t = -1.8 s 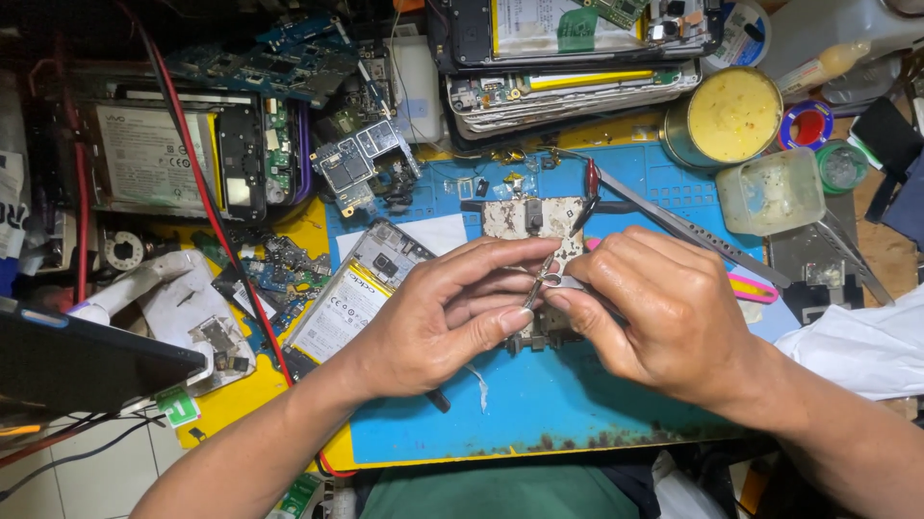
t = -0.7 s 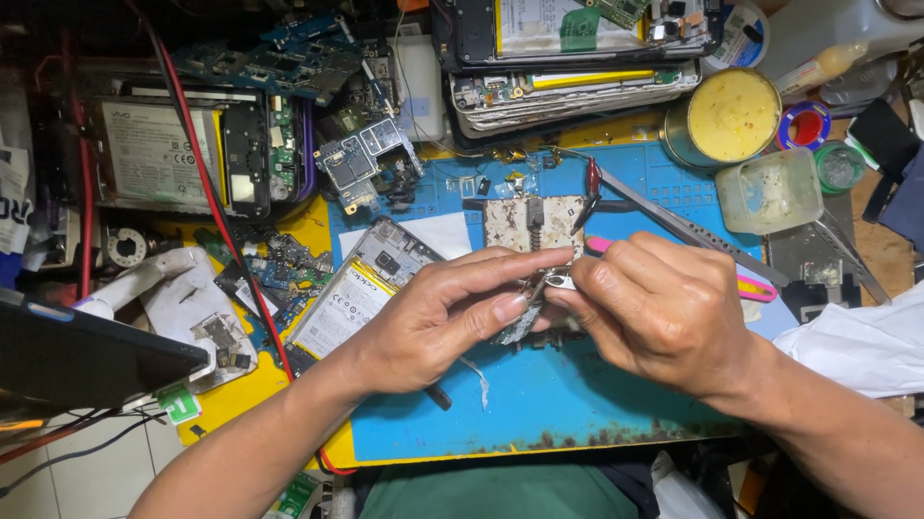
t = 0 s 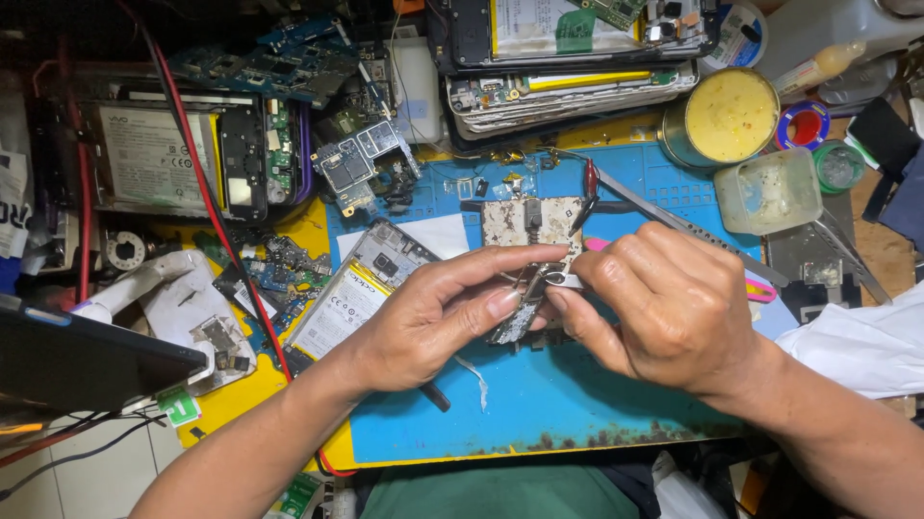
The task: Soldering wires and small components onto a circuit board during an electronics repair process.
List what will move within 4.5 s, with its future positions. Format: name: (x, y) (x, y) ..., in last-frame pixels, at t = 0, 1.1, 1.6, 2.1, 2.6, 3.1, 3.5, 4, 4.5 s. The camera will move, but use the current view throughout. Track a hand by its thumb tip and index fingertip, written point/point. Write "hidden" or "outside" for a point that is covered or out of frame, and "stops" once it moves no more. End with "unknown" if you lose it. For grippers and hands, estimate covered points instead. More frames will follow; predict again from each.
small metal nippers: (569, 281) (566, 285) (557, 307) (567, 273) (565, 279) stops
right hand: (557, 286)/(589, 278) (556, 292)/(590, 291) (547, 316)/(580, 304) (560, 281)/(585, 273) (558, 291)/(576, 278) (552, 287)/(591, 282) (552, 286)/(592, 280) (550, 283)/(577, 271) (548, 286)/(587, 281)

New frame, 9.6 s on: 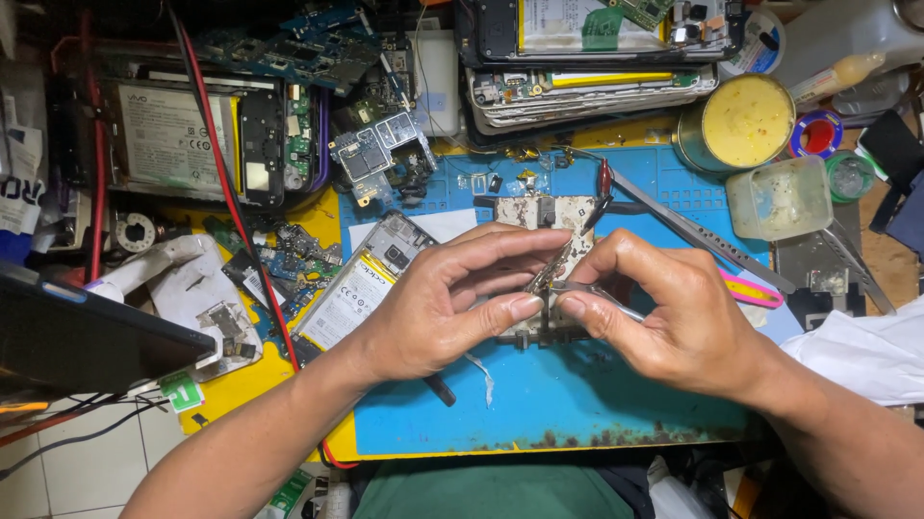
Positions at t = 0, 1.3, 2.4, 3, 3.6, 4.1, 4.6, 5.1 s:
small phone circuit board with metal shield: (546, 284) (546, 283) (537, 303) (527, 297) (525, 294) (530, 299) (539, 297) (540, 278)
left hand: (534, 304)/(562, 242) (532, 305)/(561, 244) (529, 297)/(565, 253) (524, 281)/(566, 251) (520, 275)/(565, 248) (526, 289)/(565, 252) (530, 300)/(563, 255) (538, 300)/(560, 257)
right hand: (572, 303)/(586, 285) (563, 297)/(587, 282) (570, 293)/(590, 280) (561, 289)/(586, 273) (566, 276)/(584, 266) (560, 289)/(586, 284) (564, 295)/(590, 294) (569, 279)/(603, 281)

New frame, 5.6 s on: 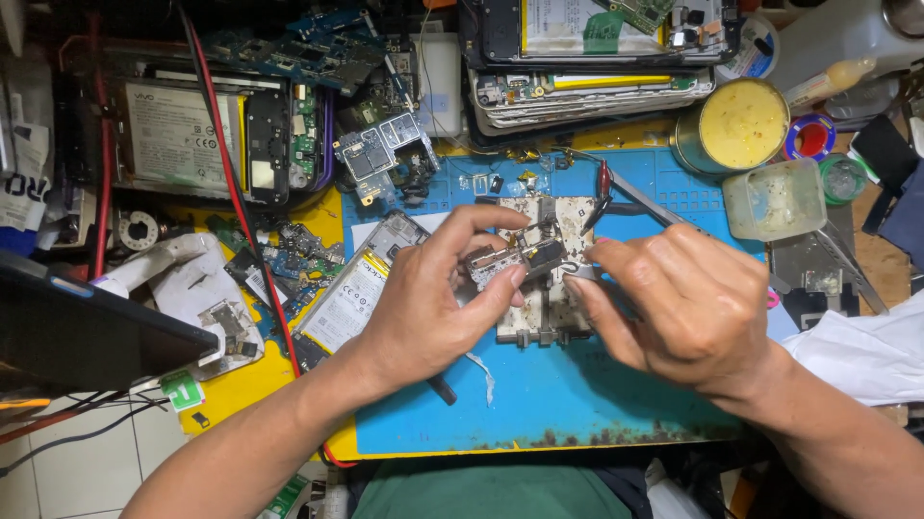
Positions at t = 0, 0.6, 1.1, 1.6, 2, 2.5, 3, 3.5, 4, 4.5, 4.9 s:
small phone circuit board with metal shield: (517, 261) (523, 248) (515, 255) (520, 258) (524, 258) (528, 258) (542, 260) (527, 253) stops
small metal nippers: (585, 271) (587, 261) (567, 274) (557, 283) (557, 285) (554, 288) (557, 290) (559, 284) (555, 281) stops
left hand: (521, 273)/(525, 231) (514, 262)/(526, 227) (507, 252)/(516, 212) (511, 254)/(525, 211) (513, 256)/(528, 210) (516, 256)/(524, 219) (519, 281)/(543, 214) (519, 266)/(530, 207) (520, 268)/(526, 207) (511, 257)/(528, 213) (512, 259)/(526, 216)
right hand: (576, 275)/(595, 253) (577, 275)/(585, 277) (559, 277)/(573, 257) (550, 285)/(585, 278) (555, 288)/(583, 280) (552, 289)/(584, 284) (558, 309)/(565, 304) (556, 289)/(589, 284) (551, 286)/(586, 286) (549, 280)/(585, 281) (545, 282)/(587, 284)

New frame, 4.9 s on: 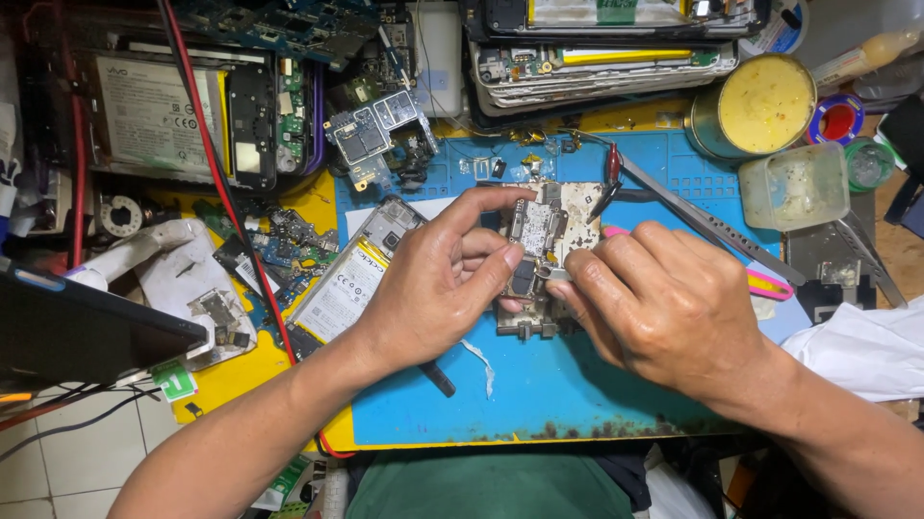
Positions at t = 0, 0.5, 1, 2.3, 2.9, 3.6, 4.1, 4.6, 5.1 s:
small metal nippers: (559, 274) (563, 279) (564, 272) (564, 281) (582, 264) (566, 264) (560, 263) (555, 267) (560, 282)
left hand: (516, 250)/(532, 204) (522, 256)/(541, 201) (521, 251)/(536, 198) (525, 263)/(549, 201) (510, 252)/(528, 191) (524, 257)/(520, 214) (524, 257)/(504, 239) (525, 263)/(498, 253) (526, 282)/(510, 270)
right hand: (551, 274)/(596, 276) (559, 290)/(589, 288) (557, 275)/(597, 278) (569, 298)/(597, 306) (582, 270)/(600, 257) (564, 269)/(589, 262) (556, 268)/(582, 261) (547, 275)/(573, 258) (565, 282)/(600, 289)

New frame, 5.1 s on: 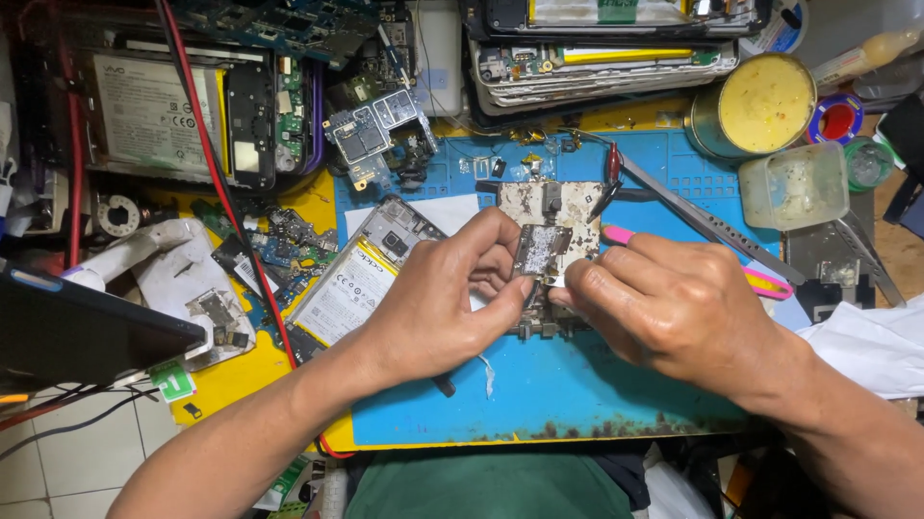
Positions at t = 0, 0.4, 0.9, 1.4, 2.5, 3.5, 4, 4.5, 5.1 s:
small phone circuit board with metal shield: (539, 259) (536, 243) (517, 239) (526, 245) (526, 261) (519, 248) (524, 261) (526, 274) (533, 235)
small metal nippers: (559, 283) (572, 262) (579, 262) (577, 259) (568, 267) (570, 261) (573, 262) (573, 266) (574, 248)
left hand: (524, 283)/(508, 271) (525, 265)/(504, 239) (523, 259)/(500, 229) (530, 266)/(506, 242) (534, 274)/(540, 249) (524, 260)/(537, 224) (530, 278)/(549, 237) (535, 287)/(556, 235) (525, 264)/(546, 209)
right hand: (563, 283)/(599, 289) (562, 267)/(600, 259) (577, 272)/(596, 256) (573, 270)/(604, 257) (560, 275)/(596, 268) (562, 271)/(595, 254) (544, 272)/(580, 255) (561, 268)/(575, 262) (573, 256)/(589, 243)

